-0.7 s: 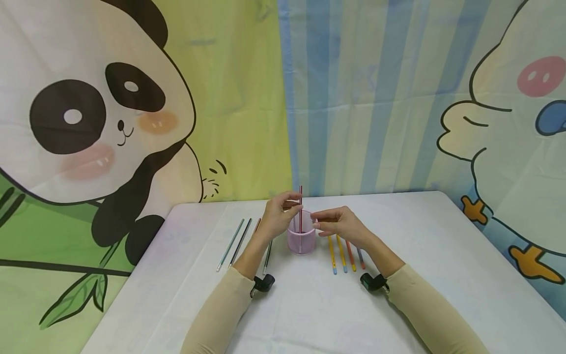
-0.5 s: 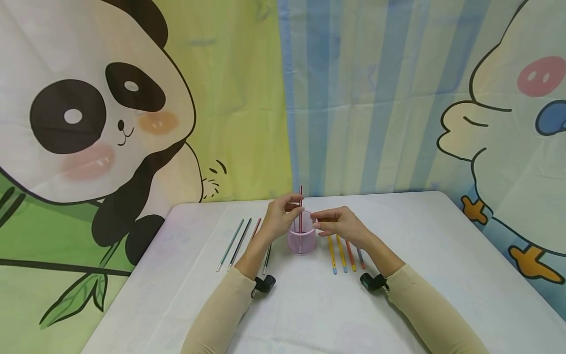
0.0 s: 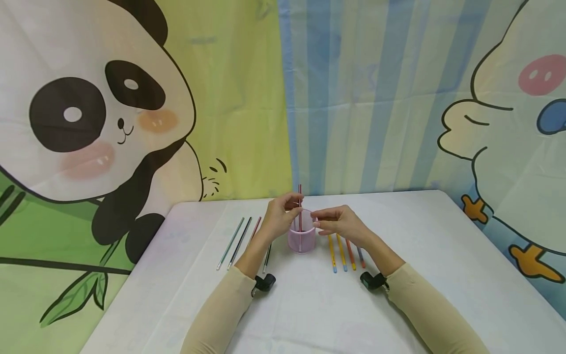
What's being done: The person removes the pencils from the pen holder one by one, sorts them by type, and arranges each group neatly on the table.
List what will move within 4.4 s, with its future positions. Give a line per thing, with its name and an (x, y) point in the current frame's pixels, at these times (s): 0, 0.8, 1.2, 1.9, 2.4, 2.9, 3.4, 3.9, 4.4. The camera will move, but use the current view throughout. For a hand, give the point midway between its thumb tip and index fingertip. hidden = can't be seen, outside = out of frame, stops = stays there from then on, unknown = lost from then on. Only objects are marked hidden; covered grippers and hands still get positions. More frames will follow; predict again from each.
red striped pencil: (300, 209) (299, 207) (296, 204) (278, 191) (260, 188) (250, 201) (233, 219) (224, 230) (222, 236)
left hand: (301, 204) (300, 200) (297, 196) (274, 178) (255, 175) (250, 185) (237, 202) (231, 212) (228, 221)

